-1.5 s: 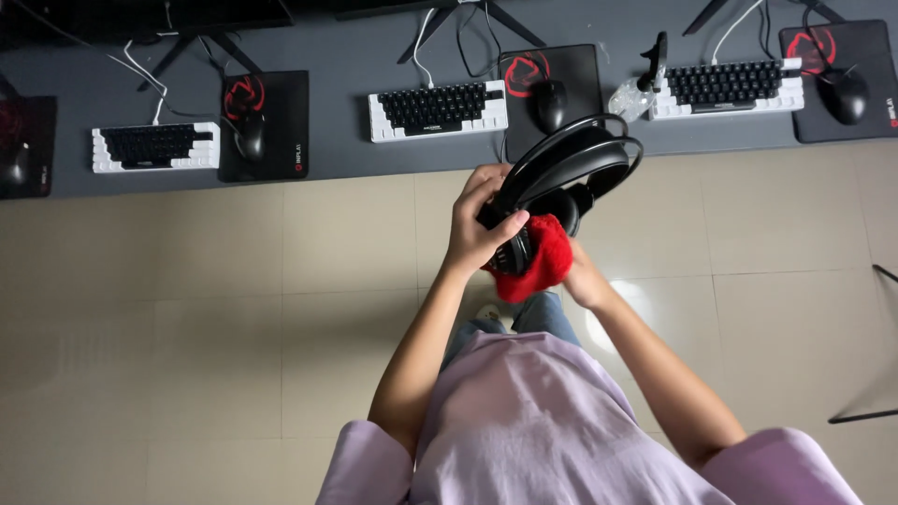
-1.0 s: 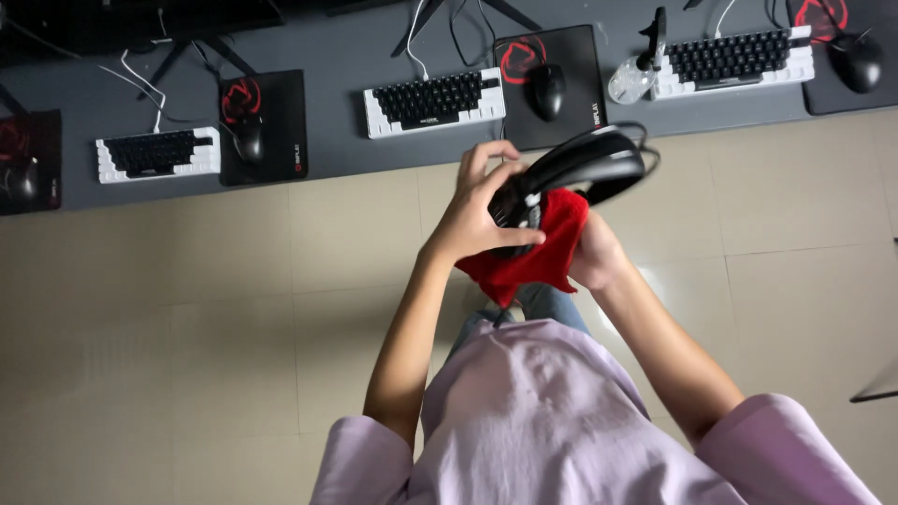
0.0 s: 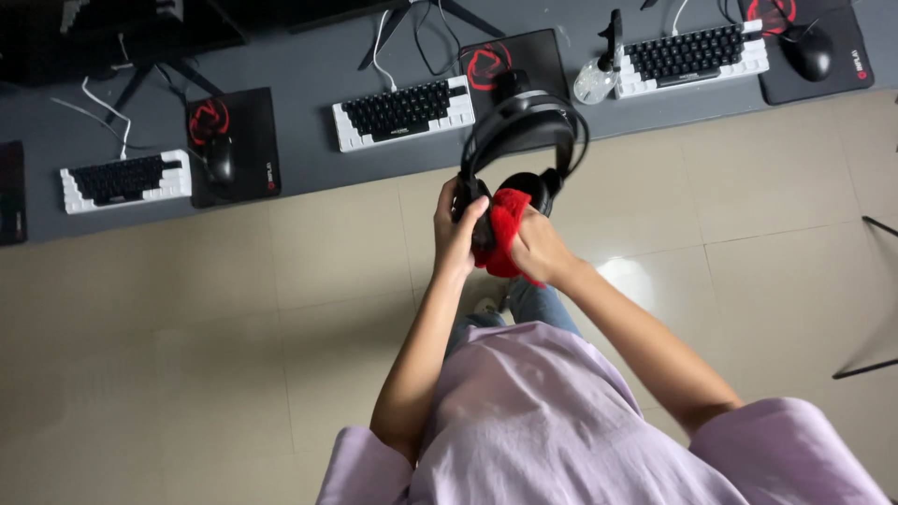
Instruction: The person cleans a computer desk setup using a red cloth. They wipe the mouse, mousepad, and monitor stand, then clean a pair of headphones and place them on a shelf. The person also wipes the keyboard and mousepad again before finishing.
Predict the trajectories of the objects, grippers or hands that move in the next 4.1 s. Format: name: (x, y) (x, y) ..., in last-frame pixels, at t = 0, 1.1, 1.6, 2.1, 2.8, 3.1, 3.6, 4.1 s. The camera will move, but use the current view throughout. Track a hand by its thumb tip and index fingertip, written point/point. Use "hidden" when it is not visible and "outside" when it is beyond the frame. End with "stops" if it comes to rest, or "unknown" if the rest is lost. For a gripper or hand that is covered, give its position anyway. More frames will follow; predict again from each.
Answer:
black headphones: (519, 171) (487, 197) (412, 156) (517, 150) (526, 187) (541, 212) (521, 183) (501, 178)
red cloth: (505, 233) (524, 265) (561, 219) (493, 242) (489, 254) (510, 264) (498, 244) (496, 228)
left hand: (487, 206)/(475, 182) (429, 209)/(470, 204) (376, 196)/(406, 178) (447, 210)/(451, 184) (470, 214)/(461, 177) (490, 233)/(492, 182) (472, 221)/(467, 184) (455, 214)/(442, 197)
right hand: (505, 230)/(498, 226) (555, 175)/(537, 183) (542, 248)/(535, 213) (471, 200)/(462, 189) (507, 225)/(493, 232) (548, 203)/(510, 197) (503, 230)/(501, 249) (475, 245)/(473, 215)

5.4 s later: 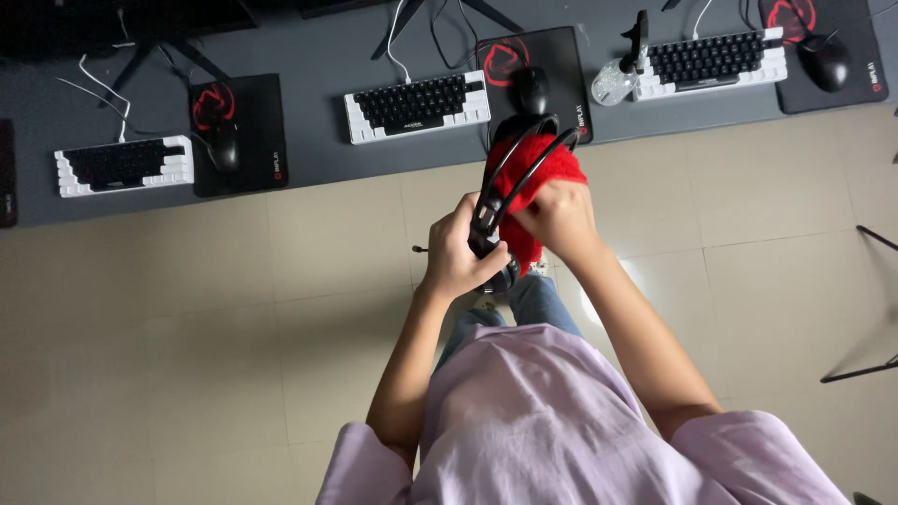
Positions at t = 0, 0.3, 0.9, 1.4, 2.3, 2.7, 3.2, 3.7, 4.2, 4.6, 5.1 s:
black headphones: (508, 196) (504, 201) (490, 216) (484, 214) (487, 203) (493, 204) (486, 191) (497, 201) (488, 203) (432, 203) (421, 178)
red cloth: (536, 182) (537, 179) (514, 209) (508, 192) (524, 183) (522, 199) (529, 219) (520, 235) (523, 203) (515, 212) (512, 206)
left hand: (505, 243)/(493, 203) (504, 249)/(491, 219) (498, 249)/(480, 186) (487, 230)/(472, 172) (493, 229)/(476, 185) (494, 231)/(478, 187) (478, 208)/(455, 171) (498, 230)/(466, 184) (494, 249)/(475, 230) (412, 182)/(411, 184) (336, 156)/(354, 149)
right hand: (514, 208)/(524, 198) (530, 199)/(537, 193) (507, 252)/(503, 243) (490, 225)/(490, 214) (520, 205)/(520, 196) (512, 213)/(502, 173) (541, 228)/(535, 190) (516, 239)/(505, 216) (529, 187)/(514, 159) (561, 182)/(522, 172) (542, 246)/(522, 177)

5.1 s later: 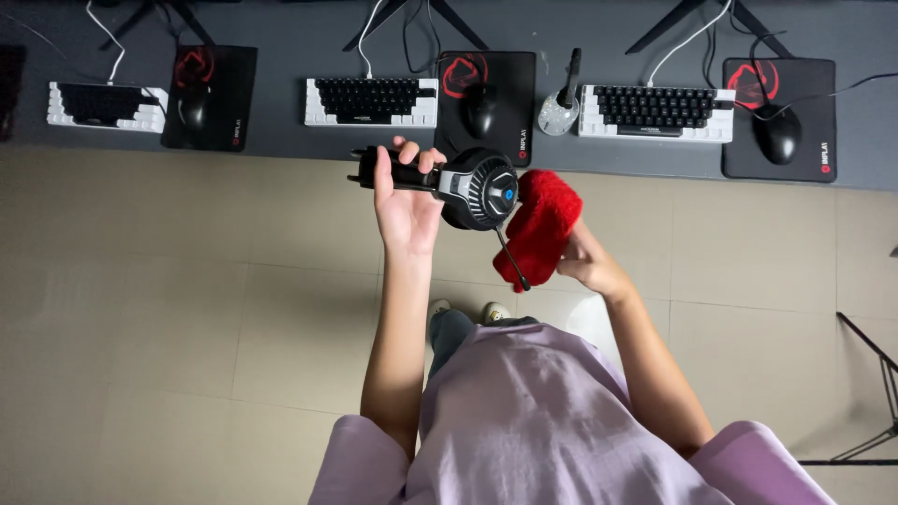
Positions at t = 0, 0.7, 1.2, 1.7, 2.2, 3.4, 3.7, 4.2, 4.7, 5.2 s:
black headphones: (452, 182) (412, 172) hidden hidden outside outside stops
red cloth: (539, 227) (514, 256) (514, 145) outside outside (591, 52) (549, 112) (555, 126) (541, 185) (515, 200)
left hand: (378, 151)/(396, 147) (480, 136)/(468, 115) outside outside outside outside outside (592, 90)/(597, 77) (552, 131)/(560, 118) (504, 102)/(516, 92)
right hand: (563, 271)/(554, 200) (516, 209)/(511, 204) (570, 65)/(550, 57) outside outside outside (570, 57)/(556, 52) (573, 94)/(565, 85) (557, 160)/(545, 155) (527, 193)/(518, 193)

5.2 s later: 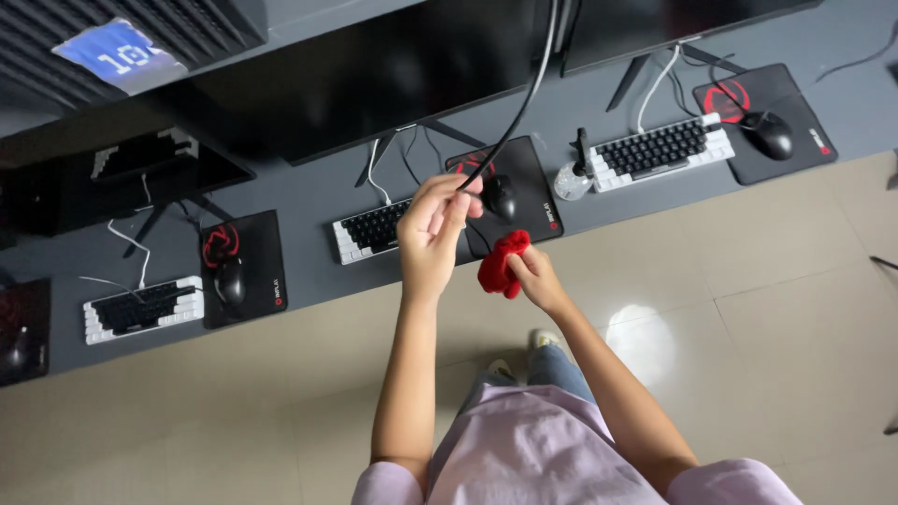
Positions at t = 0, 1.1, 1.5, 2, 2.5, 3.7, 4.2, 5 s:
red cloth: (501, 264) (479, 228) (481, 225) (474, 234) (494, 232) (456, 225) (462, 215) (478, 201)
left hand: (464, 196)/(473, 184) (480, 248)/(490, 247) (480, 236)/(487, 243) (477, 243)/(481, 246) (480, 242)/(468, 236) (431, 192)/(435, 199) (439, 181)/(429, 182) (462, 173)/(459, 166)
right hand: (511, 254)/(502, 257) (481, 224)/(478, 217) (485, 238)/(476, 226) (493, 250)/(481, 238) (517, 216)/(499, 207) (430, 181)/(427, 187) (434, 161)/(430, 166) (468, 166)/(461, 174)

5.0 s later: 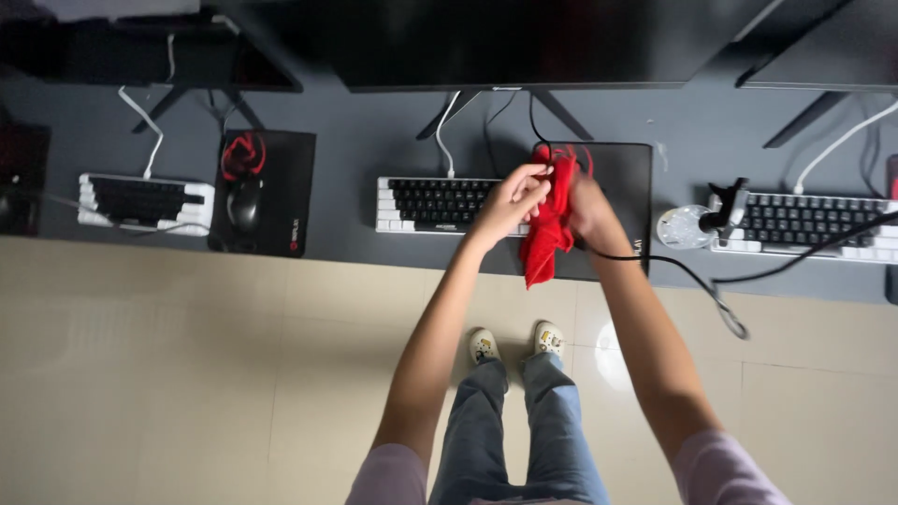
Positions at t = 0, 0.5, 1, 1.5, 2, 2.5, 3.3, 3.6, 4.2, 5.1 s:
red cloth: (549, 217) (570, 234) (566, 221) (554, 200) (549, 185) (560, 196) (572, 246) (572, 264) (588, 278) (596, 282)
left hand: (546, 189)/(545, 173) (528, 149)/(522, 125) (515, 157)/(517, 137) (532, 177)/(534, 166) (533, 182)/(536, 172) (523, 163)/(519, 150) (554, 159)/(554, 163) (536, 118)/(540, 122) (595, 218)/(601, 211) (610, 250)/(616, 244)
right hand: (556, 167)/(542, 174) (577, 206)/(565, 196) (582, 182)/(570, 174) (553, 131)/(544, 123) (545, 86)/(543, 92) (554, 112)/(546, 114) (566, 214)/(557, 210) (584, 236)/(579, 228) (609, 260)/(606, 245) (618, 277)/(625, 262)

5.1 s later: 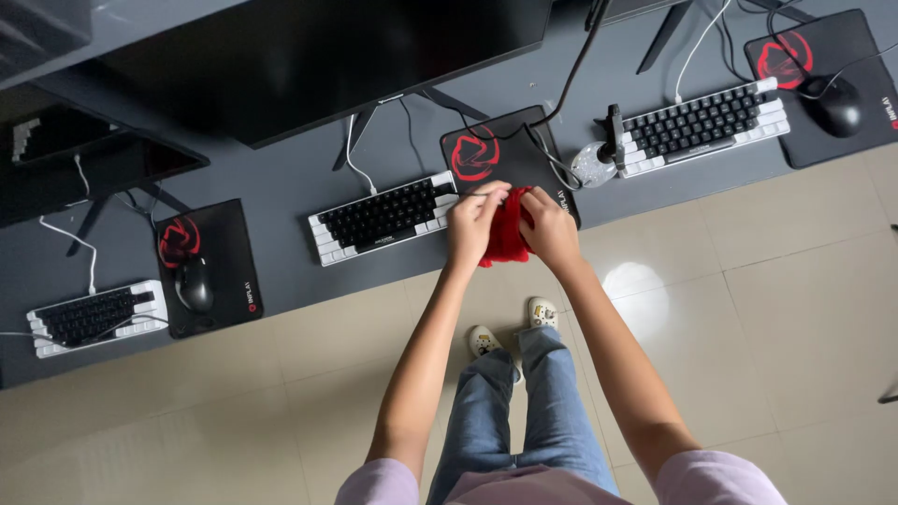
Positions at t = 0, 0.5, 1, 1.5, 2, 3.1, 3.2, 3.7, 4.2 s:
red cloth: (507, 229) (500, 222) (497, 249) (505, 259) (516, 262) (534, 266) (540, 268) (549, 243) (487, 231)
black computer mouse: hidden hidden (489, 239) (491, 256) (501, 252) (527, 208) (517, 191) (483, 166) (497, 164)
left hand: (499, 193)/(505, 187) (479, 180)/(495, 173) (480, 182)/(489, 164) (462, 171)/(469, 147) (468, 183)/(470, 161) (512, 192)/(523, 192) (510, 173)/(505, 172) (489, 158)/(464, 153) (400, 138)/(401, 136)
right hand: (523, 217)/(523, 201) (495, 247)/(496, 199) (501, 227)/(493, 203) (511, 218)/(497, 208) (528, 230)/(511, 224) (559, 234)/(545, 240) (558, 236)/(550, 240) (543, 228)/(526, 212) (469, 199)/(446, 195)

